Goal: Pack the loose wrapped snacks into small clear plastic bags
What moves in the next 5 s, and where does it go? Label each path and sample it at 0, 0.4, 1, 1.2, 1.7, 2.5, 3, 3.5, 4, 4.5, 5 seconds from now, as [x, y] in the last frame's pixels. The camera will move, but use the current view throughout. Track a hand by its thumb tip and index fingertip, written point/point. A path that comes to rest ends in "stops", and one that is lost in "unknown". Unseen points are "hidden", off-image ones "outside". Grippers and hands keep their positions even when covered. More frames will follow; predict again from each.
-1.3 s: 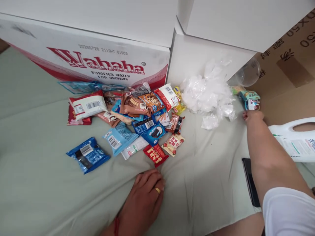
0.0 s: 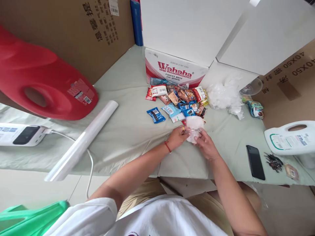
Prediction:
clear plastic bag: [193, 135] [196, 141] [198, 138] [194, 130] [199, 134] [194, 131] [194, 137] [200, 143] [209, 149] [207, 148] [210, 153]
crumpled clear plastic bag: [195, 122] [187, 116] [215, 104] [219, 113] stops
left hand: [194, 134]/[192, 132] [192, 139]/[194, 138] [192, 139]/[193, 136] [191, 130]/[189, 130] [191, 128]/[188, 129] [191, 128]/[188, 130] [189, 123]/[184, 127] [186, 120]/[181, 123] [197, 142]/[198, 129] [184, 125]/[177, 117] [188, 142]/[190, 141]
right hand: [196, 135]/[195, 128] [197, 121]/[197, 117] [212, 108]/[213, 102] [218, 123]/[218, 122] [199, 135]/[199, 137] [198, 132]/[198, 134] [207, 141]/[210, 137] [214, 135]/[214, 139] [224, 135]/[224, 142] [230, 145]/[231, 148] unknown

